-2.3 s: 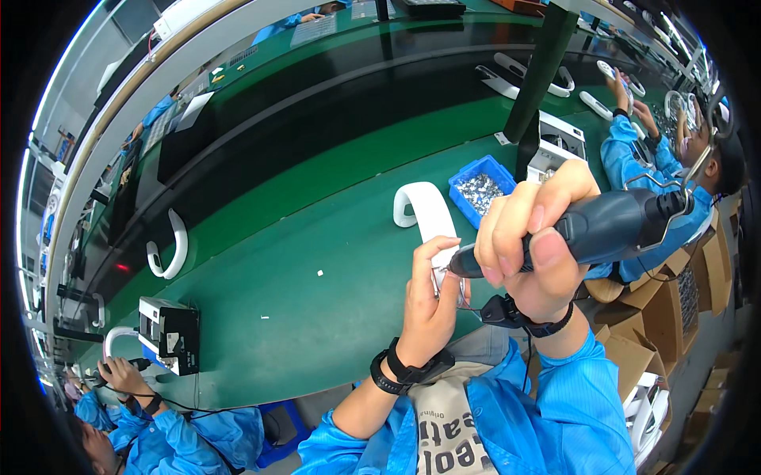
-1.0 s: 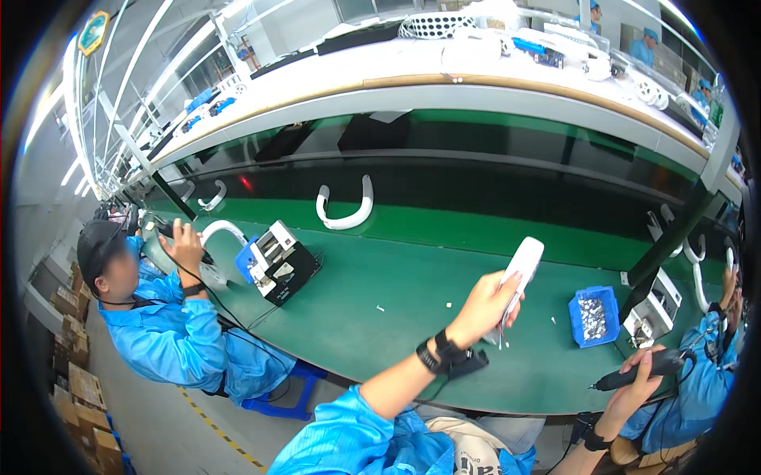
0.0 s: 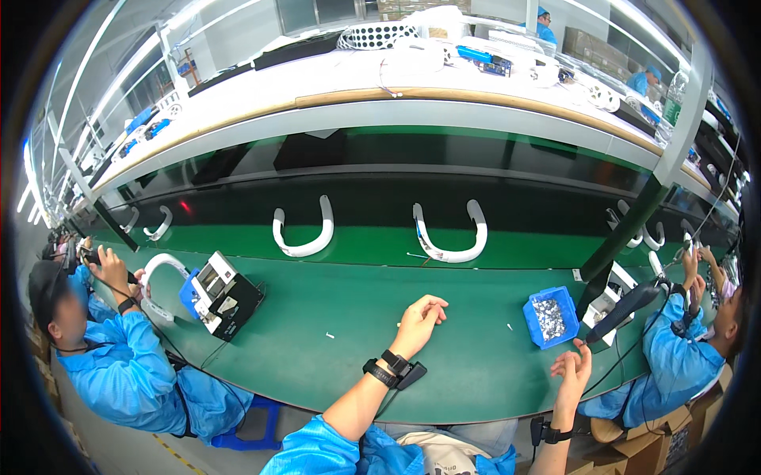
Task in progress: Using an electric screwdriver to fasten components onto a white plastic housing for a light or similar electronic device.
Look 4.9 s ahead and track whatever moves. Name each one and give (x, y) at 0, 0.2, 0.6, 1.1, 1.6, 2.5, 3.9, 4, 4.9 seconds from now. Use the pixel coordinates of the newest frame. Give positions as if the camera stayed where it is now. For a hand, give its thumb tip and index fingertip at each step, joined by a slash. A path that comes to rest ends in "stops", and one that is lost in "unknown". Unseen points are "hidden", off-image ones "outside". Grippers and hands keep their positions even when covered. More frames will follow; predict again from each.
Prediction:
right hand: (571, 351)/(575, 341) (561, 352)/(565, 341) (553, 321)/(550, 303) (543, 328)/(548, 306) (535, 330)/(541, 310) (554, 307)/(554, 306) (455, 299)/(457, 303) (455, 304)/(457, 305) (454, 305)/(454, 308)

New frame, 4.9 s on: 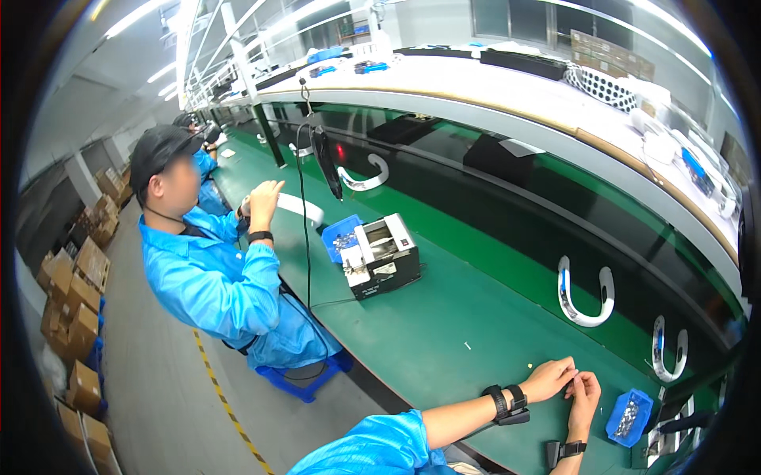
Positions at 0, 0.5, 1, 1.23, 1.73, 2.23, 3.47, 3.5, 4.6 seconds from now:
small metal clip: hidden (576, 376) (566, 375) (563, 372) (562, 372) (559, 368) (559, 368) (560, 367) hidden
left hand: (575, 370)/(568, 372) (575, 364)/(571, 366) (299, 382)/(311, 391) (231, 346)/(232, 354) (216, 267)/(212, 272) (254, 205)/(250, 209) (316, 220)/(318, 222) (318, 223)/(320, 225) unknown
right hand: (578, 376)/(575, 379) (579, 376)/(576, 379) (568, 375)/(567, 377) (566, 373)/(565, 375) (566, 372)/(563, 374) (562, 369)/(560, 370) (562, 372)/(560, 373) (563, 371)/(560, 372) (568, 371)/(567, 372)

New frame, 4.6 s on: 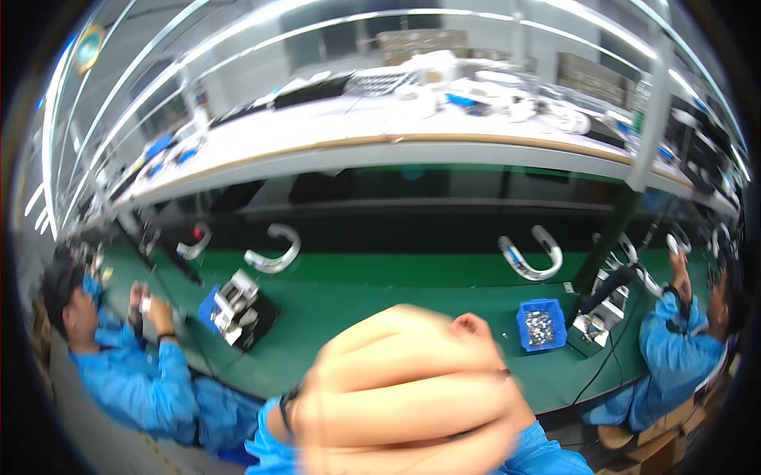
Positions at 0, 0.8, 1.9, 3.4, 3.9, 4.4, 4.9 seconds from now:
left hand: (502, 461)/(477, 424) (524, 472)/(521, 436) outside unknown

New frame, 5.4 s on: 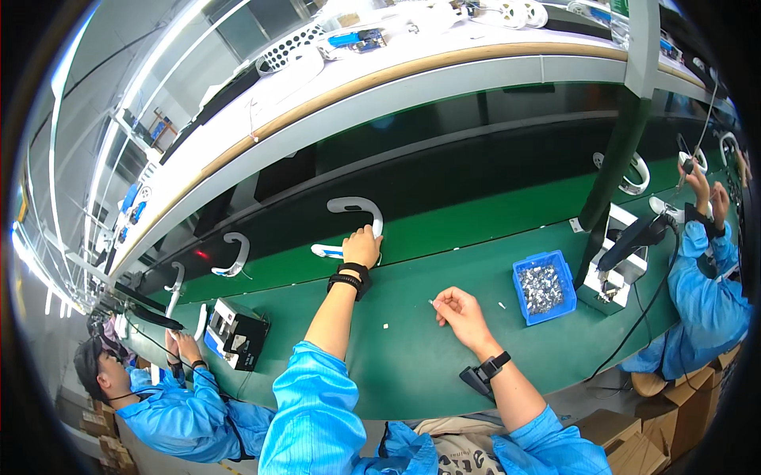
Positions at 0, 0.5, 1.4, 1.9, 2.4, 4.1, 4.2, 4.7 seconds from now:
black electric screwdriver: (631, 242) (631, 242) (631, 242) (631, 242) (631, 242) (645, 248) (648, 253) (654, 272)
white U-shaped plastic housing: (375, 232) (406, 261) (477, 315) (463, 319) (482, 297) (475, 292) (476, 292) (495, 291)
small metal clip: (430, 302) (468, 292) (480, 371) hidden hidden hidden hidden hidden
left hand: (383, 238)/(369, 232) (407, 284)/(394, 248) (476, 386)/(488, 331) (465, 365)/(467, 327) (478, 333)/(484, 299) (475, 337)/(479, 305) (477, 337)/(481, 304) (499, 336)/(502, 304)
right hand: (438, 302)/(440, 304) (474, 295)/(472, 298) (486, 373)/(493, 374) (488, 371)/(497, 369) outside (639, 232)/(646, 221) (643, 235)/(649, 226) (652, 249)/(658, 248)

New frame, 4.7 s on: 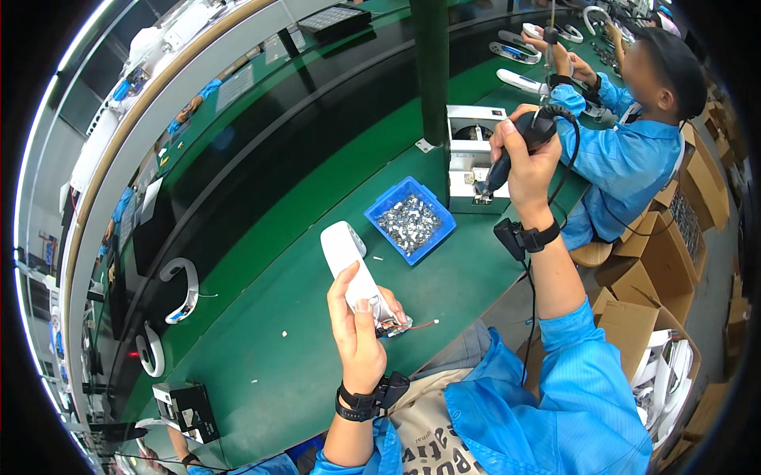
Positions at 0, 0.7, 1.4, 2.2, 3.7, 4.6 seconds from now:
black electric screwdriver: (518, 146) (518, 162) (459, 237) (456, 257) (504, 182) (417, 349)
white U-shaped plastic housing: (345, 252) (333, 258) (336, 260) (330, 259) (299, 295) (289, 306)
left hand: (364, 297)/(353, 262) (358, 298)/(353, 266) (369, 291)/(371, 259) (372, 301)/(365, 269) (353, 326)/(335, 297) (352, 332)/(339, 304)
right hand: (504, 124)/(511, 120) (509, 127)/(514, 130) (357, 304)/(358, 226) (299, 321)/(318, 263) (482, 150)/(492, 147) (305, 438)/(320, 383)

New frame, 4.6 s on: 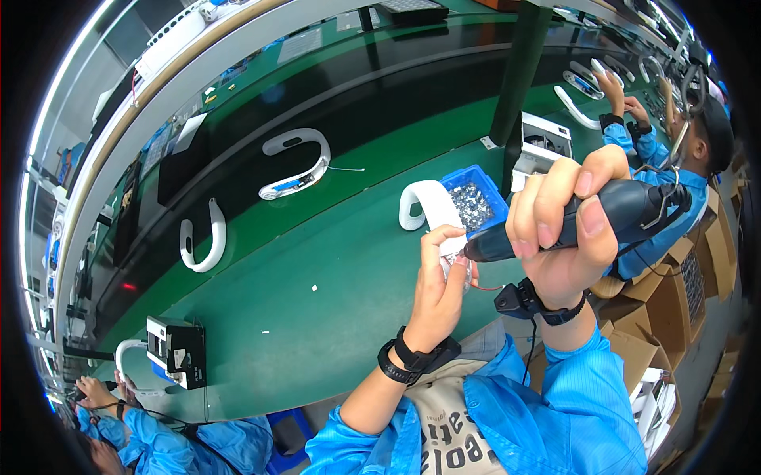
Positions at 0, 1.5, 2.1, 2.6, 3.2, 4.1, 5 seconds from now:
black electric screwdriver: (583, 218) (353, 381) (649, 349) (611, 216) (534, 163) stops
white U-shaped plastic housing: (434, 208) (389, 230) (450, 115) stops
white U-shaped plastic housing: (315, 172) (315, 172) (315, 172) (353, 151) (261, 256) (249, 310) (243, 300)
left hand: (462, 257)/(457, 230) (427, 276)/(414, 240) (399, 120)/(381, 95) (376, 164)/(367, 163) (324, 258)/(309, 249) (363, 306)/(348, 286) (339, 296)/(350, 284)
right hand: (598, 205)/(584, 186) (482, 268)/(504, 227) (579, 267)/(588, 249) (551, 232)/(573, 200) (446, 223)/(439, 211) (416, 255)/(410, 248) (409, 284)/(388, 277)

